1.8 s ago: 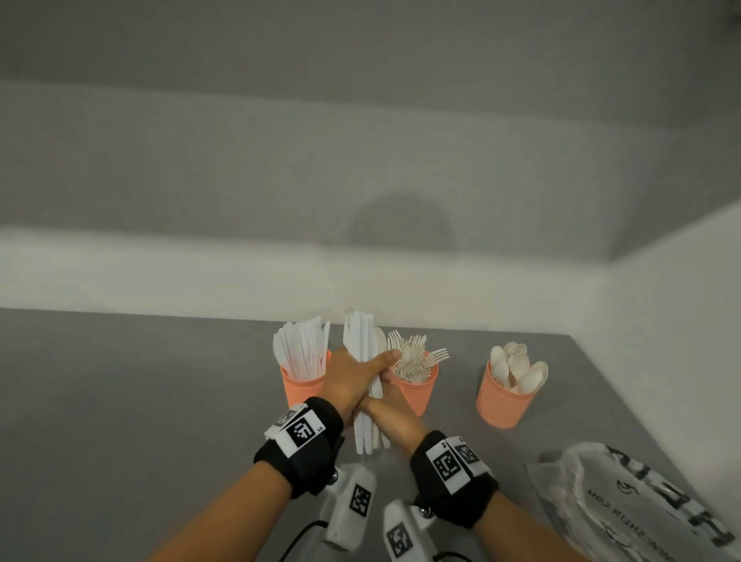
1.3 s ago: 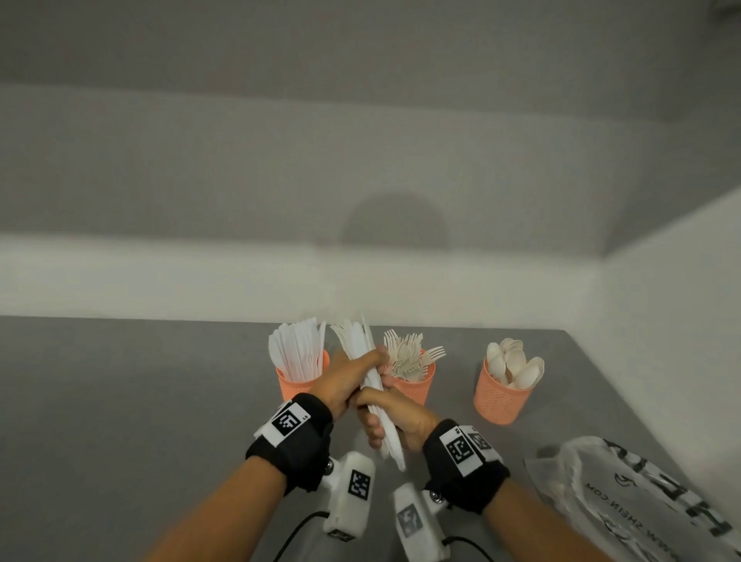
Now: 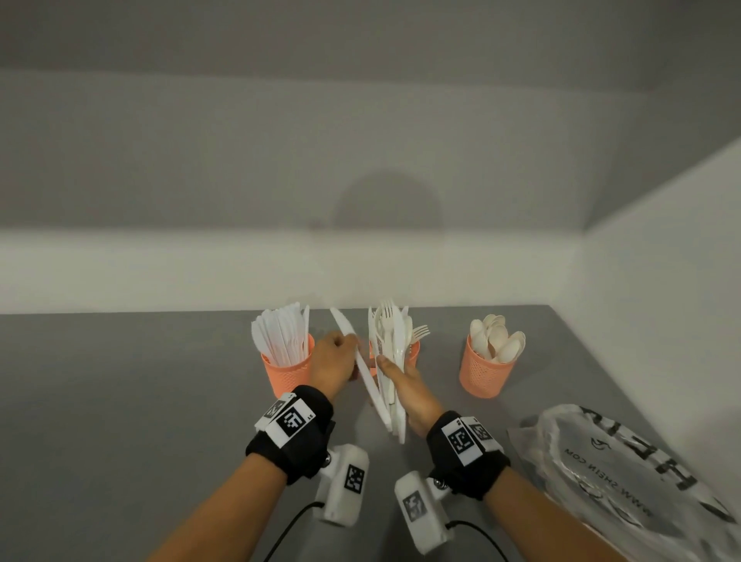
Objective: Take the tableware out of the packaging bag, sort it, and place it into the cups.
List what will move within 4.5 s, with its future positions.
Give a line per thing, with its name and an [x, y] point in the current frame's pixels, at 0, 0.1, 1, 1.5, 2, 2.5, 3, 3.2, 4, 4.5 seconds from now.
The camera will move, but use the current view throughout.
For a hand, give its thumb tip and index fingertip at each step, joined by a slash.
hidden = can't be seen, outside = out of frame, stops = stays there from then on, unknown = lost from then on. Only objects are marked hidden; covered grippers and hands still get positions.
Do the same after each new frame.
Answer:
bunch of mixed white cutlery: [394, 369] [396, 368] [390, 361] [392, 359] [399, 366] [386, 365] [405, 364] [395, 365] [383, 368] [380, 358]
few white plastic knives: [361, 369] [345, 352] [339, 354] [353, 354] [347, 361] [358, 359] [338, 372] [341, 363] [281, 319] [278, 310]
left hand: [352, 334]/[358, 343] [335, 326]/[343, 327] [358, 325]/[362, 341] [363, 331]/[373, 341] [387, 335]/[377, 356] [390, 342]/[379, 334] [342, 334]/[358, 355] [371, 328]/[371, 347] [287, 288]/[290, 305] [298, 288]/[296, 306]
right hand: [376, 354]/[365, 352] [379, 355]/[370, 354] [377, 365]/[367, 359] [365, 353]/[364, 347] [372, 370]/[399, 386] [368, 370]/[365, 357] [393, 338]/[373, 342] [378, 340]/[362, 342] [364, 353]/[352, 362] [365, 337]/[358, 349]

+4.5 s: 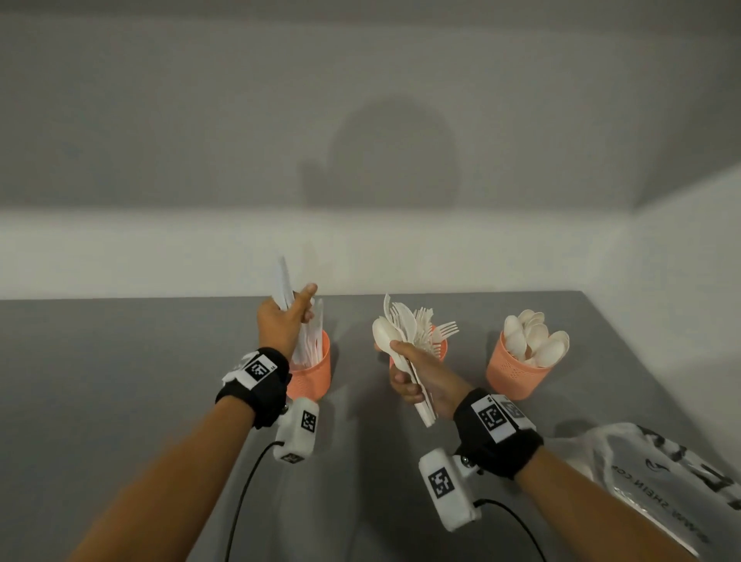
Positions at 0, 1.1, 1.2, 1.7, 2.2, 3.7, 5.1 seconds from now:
bunch of mixed white cutlery: [405, 364] [410, 379] [417, 382] [490, 358] [499, 372] [575, 350] [536, 331]
few white plastic forks: hidden hidden hidden [424, 372] [436, 361] [498, 364] [427, 275]
left hand: [312, 284]/[310, 306] [390, 340]/[404, 351] [391, 328]/[404, 335] [443, 326]/[450, 348] [432, 314]/[447, 326] [502, 319]/[515, 339] [435, 264]/[443, 258]
right hand: [389, 342]/[380, 351] [389, 373]/[386, 374] [398, 377]/[388, 378] [479, 358]/[484, 347] [472, 371]/[473, 362] [580, 331]/[565, 316] [550, 327]/[535, 306]

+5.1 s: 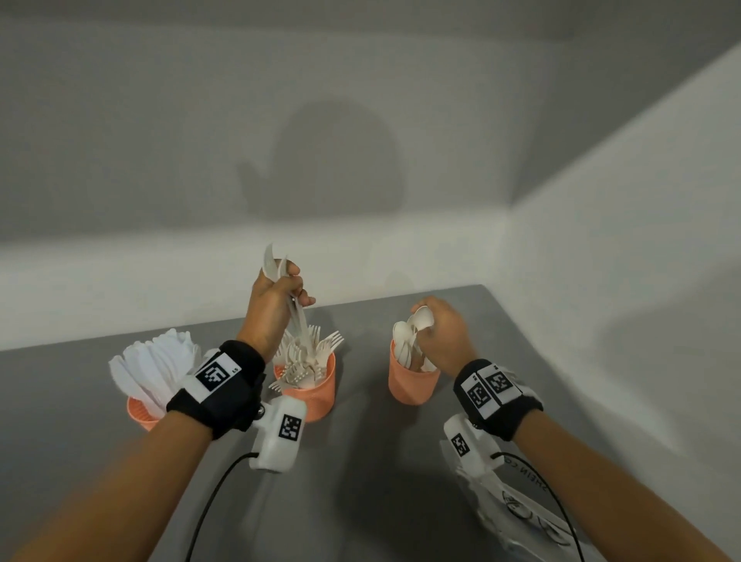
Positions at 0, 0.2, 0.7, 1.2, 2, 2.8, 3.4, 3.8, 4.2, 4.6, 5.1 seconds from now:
clear printed plastic bag: [521, 508] [521, 508] [521, 508] [521, 508] [537, 510] [531, 498] [532, 487] [538, 504] [535, 460] [573, 442] [573, 442]
few white plastic forks: [287, 295] [305, 323] hidden hidden hidden hidden hidden hidden hidden hidden hidden
bunch of mixed white cutlery: hidden hidden hidden hidden hidden [491, 486] [501, 478] [522, 460] [606, 416] [520, 393] [356, 387]
left hand: [298, 283]/[300, 276] [313, 306]/[314, 301] [317, 327]/[325, 308] [352, 352]/[311, 315] [493, 431]/[488, 438] [475, 501]/[482, 461] [470, 469]/[462, 440] [474, 465]/[488, 439] [494, 429]/[503, 392] [429, 406]/[459, 435] [305, 385]/[350, 412]
right hand: [428, 331]/[414, 311] [424, 331]/[407, 303] [394, 337]/[405, 322] [392, 339]/[401, 314] [523, 464]/[521, 481] [507, 516]/[508, 493] [499, 502]/[501, 452] [518, 506]/[510, 457] [570, 406]/[571, 404] [489, 376]/[493, 374] [319, 399]/[324, 380]

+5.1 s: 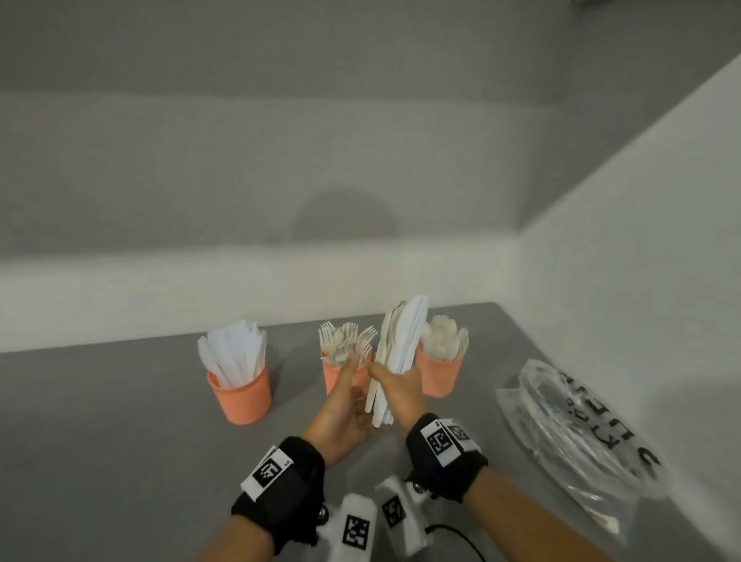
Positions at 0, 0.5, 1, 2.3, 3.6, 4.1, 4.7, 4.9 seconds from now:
bunch of mixed white cutlery: [396, 359] [300, 393] [300, 378] [315, 386] [307, 380] [310, 367] [304, 363] [300, 364]
bunch of white plastic knives: hidden hidden hidden hidden hidden [193, 320] [234, 347] [235, 349]
left hand: [361, 348]/[392, 378] [319, 372]/[328, 375] [320, 352]/[323, 356] [298, 366]/[299, 379] [290, 350]/[301, 351] [208, 289]/[206, 319] [242, 325]/[237, 323] [237, 326]/[242, 339]
right hand: [367, 367]/[370, 354] [285, 424]/[284, 399] [278, 404]/[282, 402] [301, 378]/[299, 372] [297, 369]/[295, 358] [290, 359]/[290, 365] [285, 358]/[284, 360] [282, 360]/[280, 361]

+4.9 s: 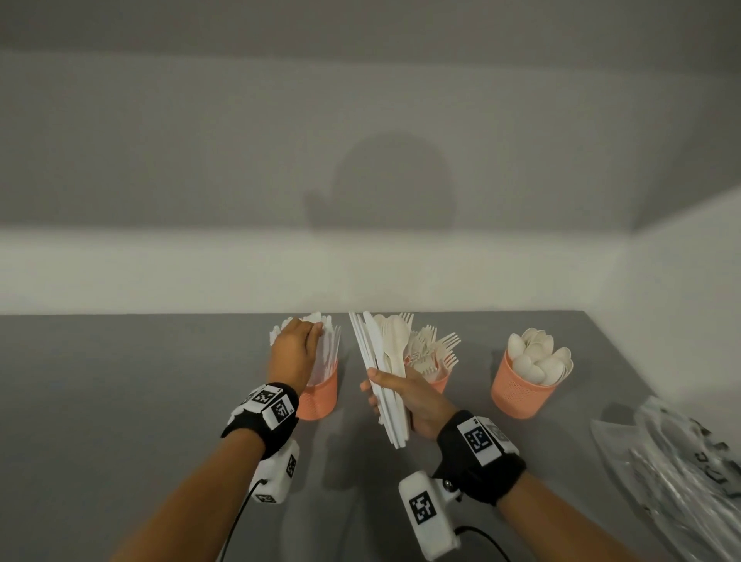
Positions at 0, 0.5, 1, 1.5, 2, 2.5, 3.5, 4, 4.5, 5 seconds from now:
bunch of mixed white cutlery: [386, 377] [393, 389] [431, 395] [431, 396] [427, 387] [417, 374] [418, 383] [448, 404] [477, 413] [477, 413]
few white plastic knives: hidden hidden [364, 376] [392, 399] [324, 361] [300, 334] hidden hidden hidden hidden
bunch of white plastic forks: hidden hidden hidden hidden hidden hidden hidden [389, 353] [425, 409] [431, 425]
left hand: [315, 321]/[317, 334] [379, 355]/[377, 381] [369, 341]/[375, 347] [415, 374]/[417, 385] [329, 322]/[334, 337] [313, 300]/[311, 321] [360, 326]/[359, 332] [398, 342]/[405, 360] [465, 387]/[463, 392] [462, 389]/[460, 401]
right hand: [366, 369]/[364, 370] [372, 378]/[365, 373] [407, 387]/[408, 390] [405, 385]/[404, 398] [401, 369]/[403, 381] [390, 359]/[405, 379] [393, 376]/[401, 388] [419, 385]/[427, 402] [467, 382]/[460, 415] [454, 397]/[448, 397]

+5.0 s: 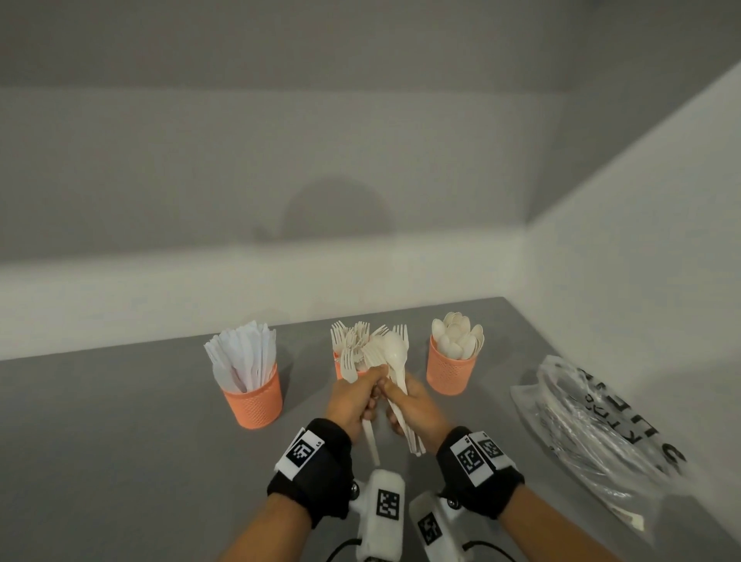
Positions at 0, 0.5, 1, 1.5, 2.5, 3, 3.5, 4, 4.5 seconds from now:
bunch of mixed white cutlery: [399, 387] [392, 387] [401, 384] [408, 367] [408, 383] [406, 383] [464, 360] [485, 284] [468, 313]
bunch of white plastic forks: [360, 403] [359, 397] [353, 389] [366, 387] [347, 405] [361, 385] [334, 397] [332, 285] [364, 308]
left hand: [385, 368]/[383, 378] [381, 366]/[382, 373] [376, 359]/[381, 363] [391, 364]/[391, 357] [343, 350]/[364, 371] [393, 351]/[394, 363] [344, 367]/[349, 371] [337, 254]/[343, 264] [376, 286]/[378, 295]
right hand: [379, 377]/[375, 378] [374, 375]/[371, 375] [388, 364]/[375, 390] [392, 361]/[386, 354] [385, 374]/[383, 385] [387, 376]/[364, 388] [445, 340]/[437, 354] [473, 261]/[475, 287] [453, 292]/[458, 308]

